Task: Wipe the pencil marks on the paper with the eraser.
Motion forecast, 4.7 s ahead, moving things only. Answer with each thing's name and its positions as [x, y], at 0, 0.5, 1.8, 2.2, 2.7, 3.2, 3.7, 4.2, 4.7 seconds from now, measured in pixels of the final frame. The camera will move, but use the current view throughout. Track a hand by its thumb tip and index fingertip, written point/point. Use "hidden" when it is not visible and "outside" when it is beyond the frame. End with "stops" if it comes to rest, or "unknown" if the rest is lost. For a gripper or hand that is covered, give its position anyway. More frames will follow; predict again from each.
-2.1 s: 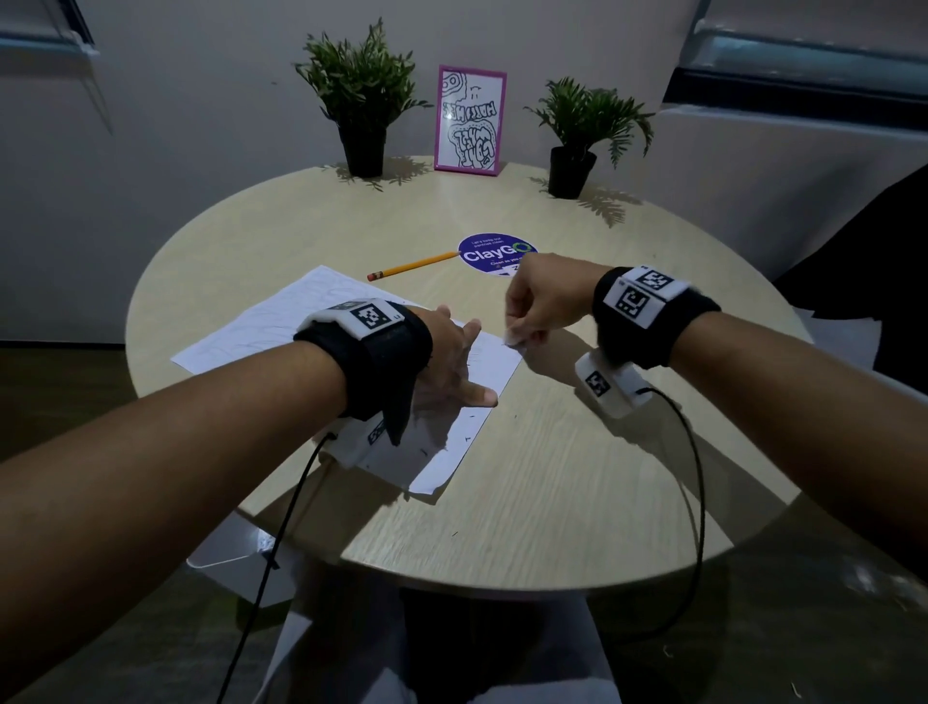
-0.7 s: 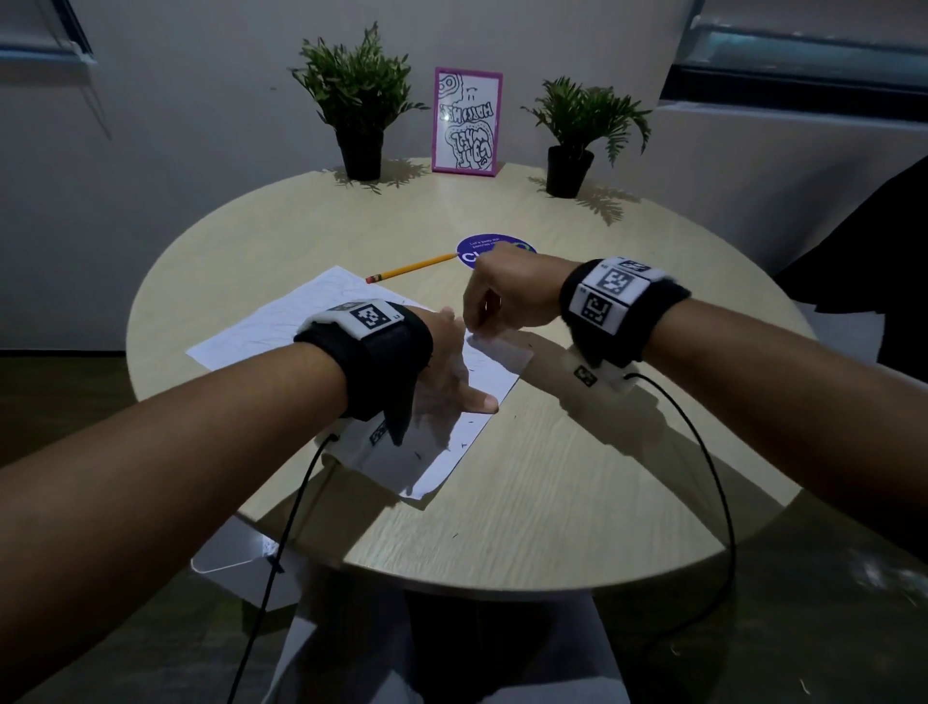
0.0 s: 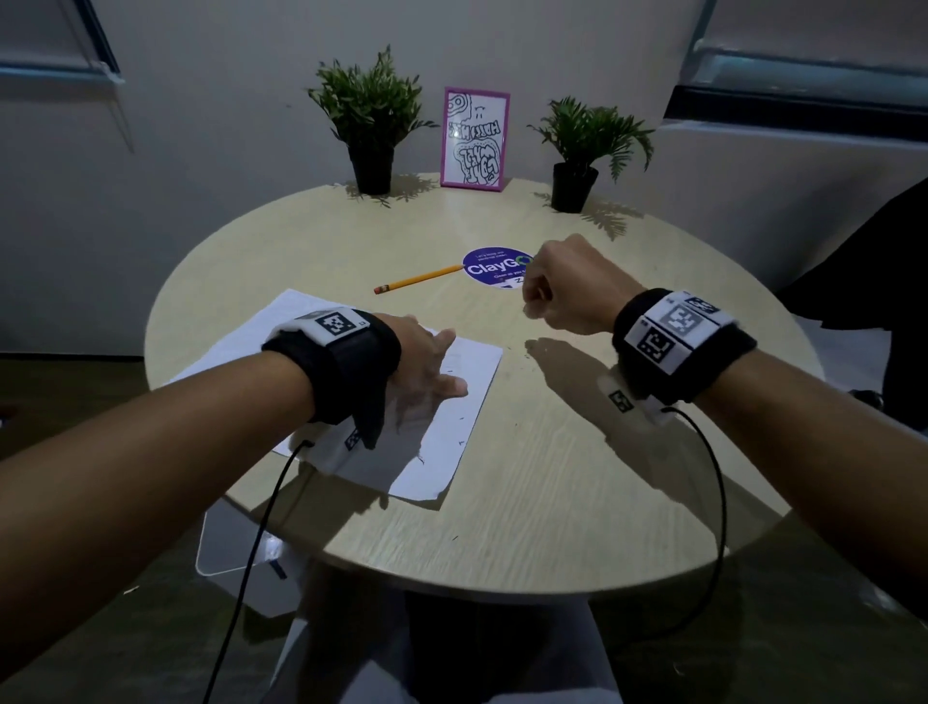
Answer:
white sheet of paper: [345, 386] [359, 390] [379, 394] stops
small white eraser: [497, 356] [483, 343] [486, 355] [489, 354] [482, 394] [478, 392] [484, 364] [479, 385] [472, 415]
left hand: [470, 381]/[449, 326] [456, 428]/[468, 336] [476, 439]/[483, 330] [477, 440]/[480, 331] [478, 438]/[486, 339] [479, 439]/[487, 352] [477, 440]/[490, 337] [480, 438]/[487, 353] [481, 433]/[478, 385]
right hand: [534, 312]/[532, 309] [485, 345]/[486, 340] [482, 351]/[489, 347] [486, 355]/[489, 351] [480, 390]/[483, 384] [473, 387]/[479, 380] [477, 366]/[486, 357] [477, 379]/[477, 373] [469, 406]/[471, 400]

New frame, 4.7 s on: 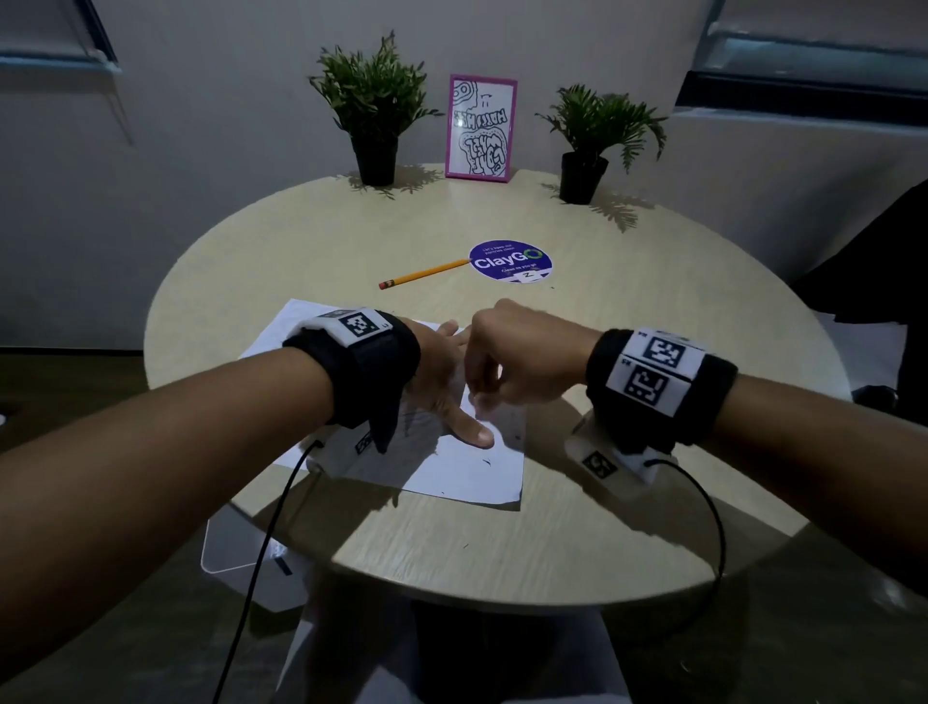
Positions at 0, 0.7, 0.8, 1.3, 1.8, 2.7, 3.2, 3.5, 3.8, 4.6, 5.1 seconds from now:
white sheet of paper: [381, 395] [381, 395] [381, 395] [381, 395] [385, 370] stops
small white eraser: [481, 415] [491, 357] [482, 396] [476, 421] [507, 353] [476, 416] [507, 382] [514, 405] [517, 405] [518, 379] [519, 383]
left hand: [491, 435]/[486, 384] [488, 443]/[496, 331] [490, 440]/[489, 367] [484, 444]/[482, 393] [481, 425]/[488, 323] [471, 435]/[482, 346] [470, 441]/[489, 338] stops
right hand: [478, 406]/[480, 400] [486, 355]/[491, 347] [482, 387]/[480, 379] [472, 415]/[474, 407] [500, 348]/[508, 343] [475, 407]/[477, 401] [501, 379]/[505, 371] [508, 397]/[509, 393] [519, 392]/[516, 398] [517, 373]/[518, 370] [515, 386]/[520, 378]

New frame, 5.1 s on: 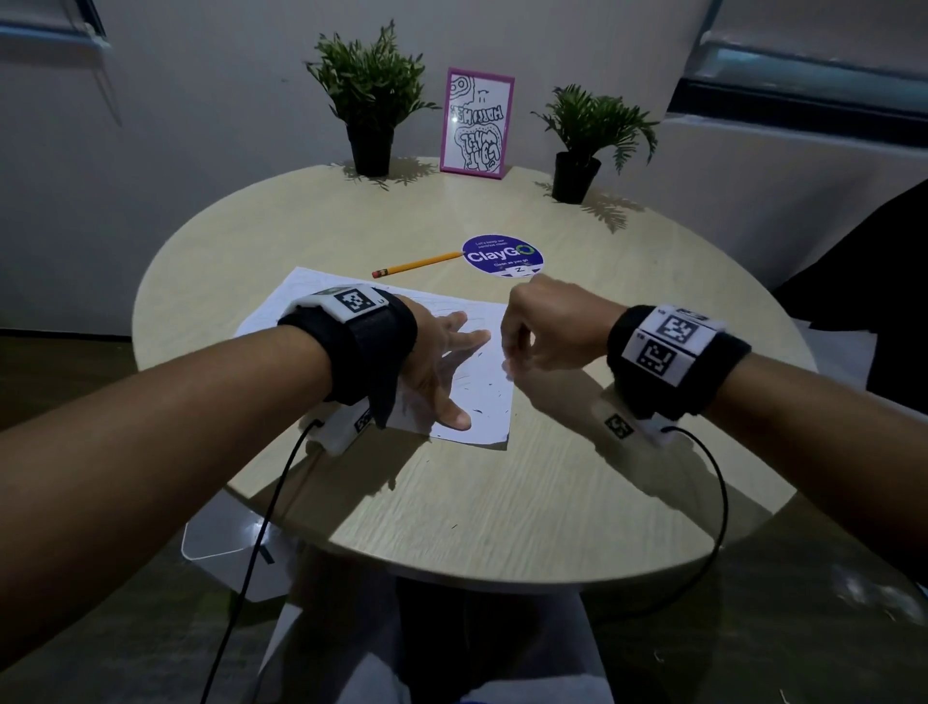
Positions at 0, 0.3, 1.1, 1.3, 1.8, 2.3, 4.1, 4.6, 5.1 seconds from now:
white sheet of paper: [377, 353] [377, 353] [377, 353] [377, 353] [377, 353] [377, 353] [384, 365] [393, 362] [396, 363]
small white eraser: [509, 373] [492, 370] [470, 370] [470, 388] [475, 349] [461, 378] [502, 341] [505, 345] [484, 386]
left hand: [462, 425]/[483, 327] [466, 421]/[481, 328] [469, 418]/[476, 334] [468, 422]/[473, 335] [471, 422]/[475, 320] [472, 425]/[465, 352] [467, 400]/[475, 326] [471, 405]/[491, 326] [466, 414]/[482, 340]
right hand: [505, 376]/[511, 368] [487, 363]/[491, 356] [471, 363]/[471, 359] [467, 383]/[469, 377] [470, 347]/[476, 341] [457, 376]/[461, 369] [495, 336]/[503, 330] [502, 346]/[503, 338] [483, 379]/[490, 370]

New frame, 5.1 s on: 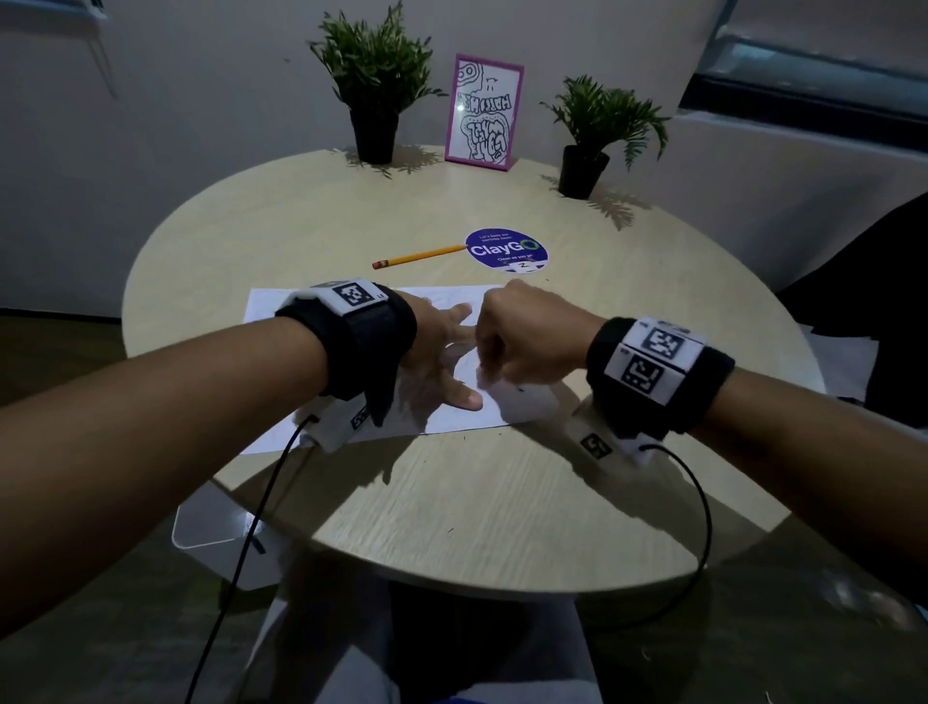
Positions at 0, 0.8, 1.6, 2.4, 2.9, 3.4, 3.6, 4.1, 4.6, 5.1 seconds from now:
white sheet of paper: [394, 359] [394, 361] [396, 362] [396, 362] [377, 368] [374, 380] [367, 371] stops
small white eraser: [484, 385] [476, 393] [482, 369] [499, 354] [520, 351] [493, 338] [491, 334] [463, 359] [480, 336] [465, 360]
left hand: [465, 413]/[483, 337] [476, 413]/[498, 338] [477, 413]/[497, 334] [474, 419]/[491, 324] [441, 443]/[486, 344] [453, 386]/[452, 312] [448, 412]/[447, 316] [453, 406]/[464, 321] [454, 415]/[473, 315] [450, 417]/[467, 323]
right hand: [483, 378]/[490, 368] [475, 382]/[487, 376] [477, 359]/[482, 339] [490, 350]/[506, 344] [522, 349]/[523, 345] [491, 334]/[495, 331] [493, 330]/[495, 329] [458, 350]/[467, 342] [472, 329]/[483, 319] [456, 354]/[468, 342]

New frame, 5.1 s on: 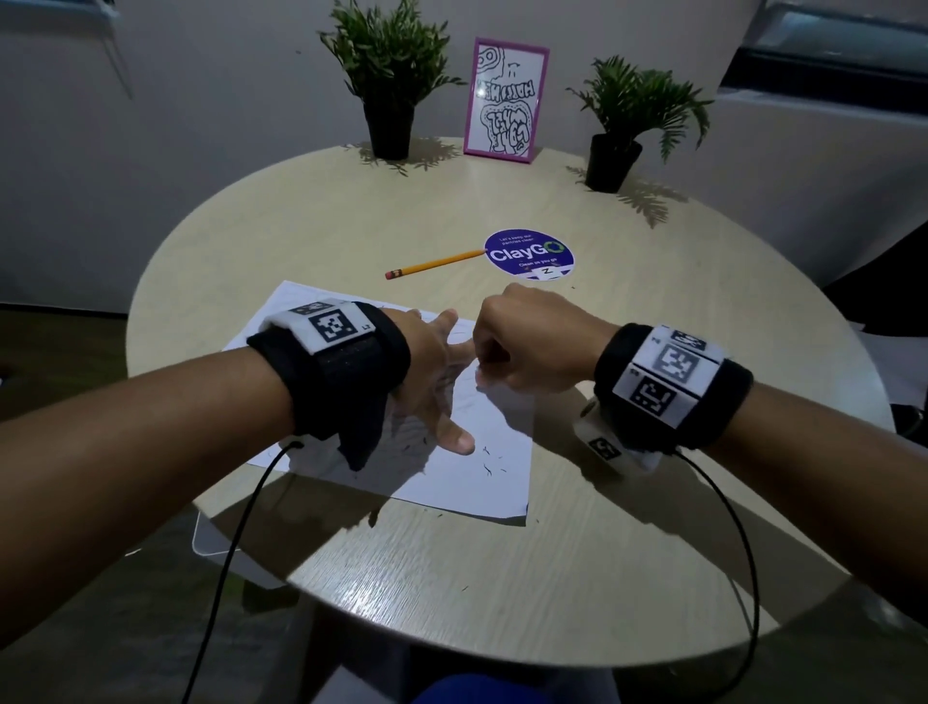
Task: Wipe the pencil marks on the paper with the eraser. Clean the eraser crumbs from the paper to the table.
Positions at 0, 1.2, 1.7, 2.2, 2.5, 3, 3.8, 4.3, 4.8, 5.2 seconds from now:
small white eraser: [483, 385] [482, 398] [486, 342] [494, 339] [485, 387] [478, 391] [497, 348] [500, 364] [482, 381] [476, 383]
left hand: [466, 449]/[486, 340] [487, 411]/[498, 379] [483, 351]/[481, 334] [490, 345]/[491, 334] [483, 397]/[487, 376] [478, 403]/[480, 381] [497, 358]/[496, 344] [491, 368]/[494, 356] [483, 385]/[480, 375] [478, 383]/[472, 375]
right hand: [473, 377]/[486, 366] [511, 436]/[530, 381] [510, 434]/[523, 372] [508, 432]/[528, 367] [508, 436]/[528, 376] [510, 435]/[530, 387] [510, 434]/[531, 389] [510, 436]/[527, 384] [512, 433]/[530, 385] [510, 435]/[529, 376]

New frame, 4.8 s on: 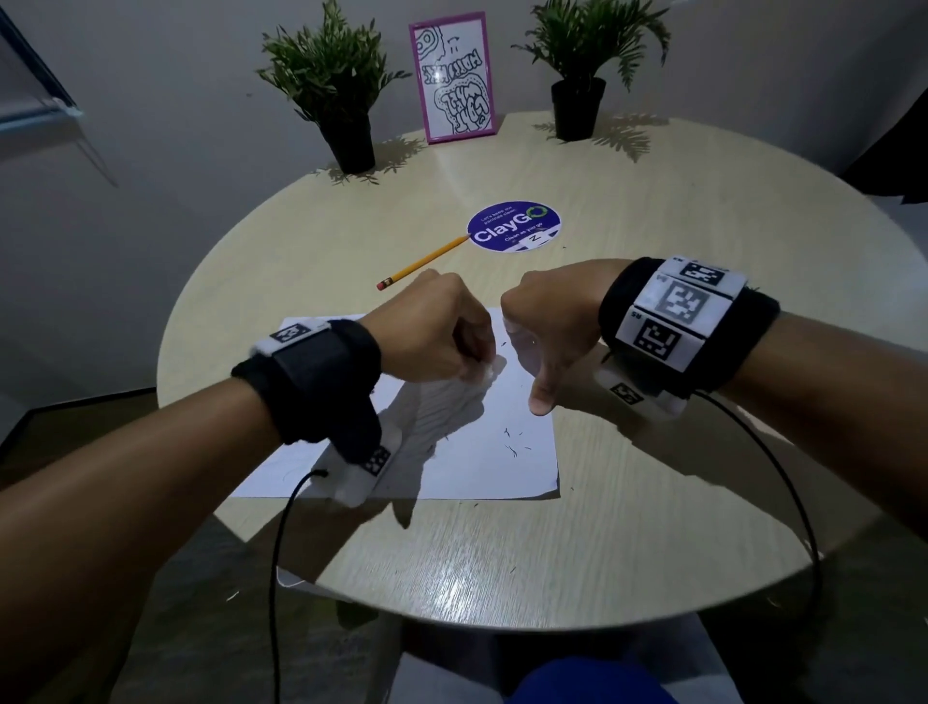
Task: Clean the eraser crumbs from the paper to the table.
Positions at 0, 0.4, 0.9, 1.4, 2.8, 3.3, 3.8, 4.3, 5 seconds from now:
small white eraser: [489, 366] [483, 369] [496, 348] [498, 333] [475, 377] [487, 372] [486, 374] [485, 360] [489, 386]
left hand: [491, 370]/[485, 361] [485, 369]/[478, 362] [482, 350]/[489, 342] [487, 338]/[491, 332] [477, 385]/[467, 371] [482, 372]/[483, 363] [480, 379]/[485, 365] [487, 364]/[483, 352] [497, 398]/[488, 378]
right hand: [530, 409]/[537, 358] [528, 412]/[533, 350] [528, 413]/[536, 358] [529, 411]/[535, 361] [519, 421]/[507, 324] [516, 443]/[520, 364] [519, 449]/[521, 371] [511, 414]/[518, 363] [523, 435]/[517, 369]

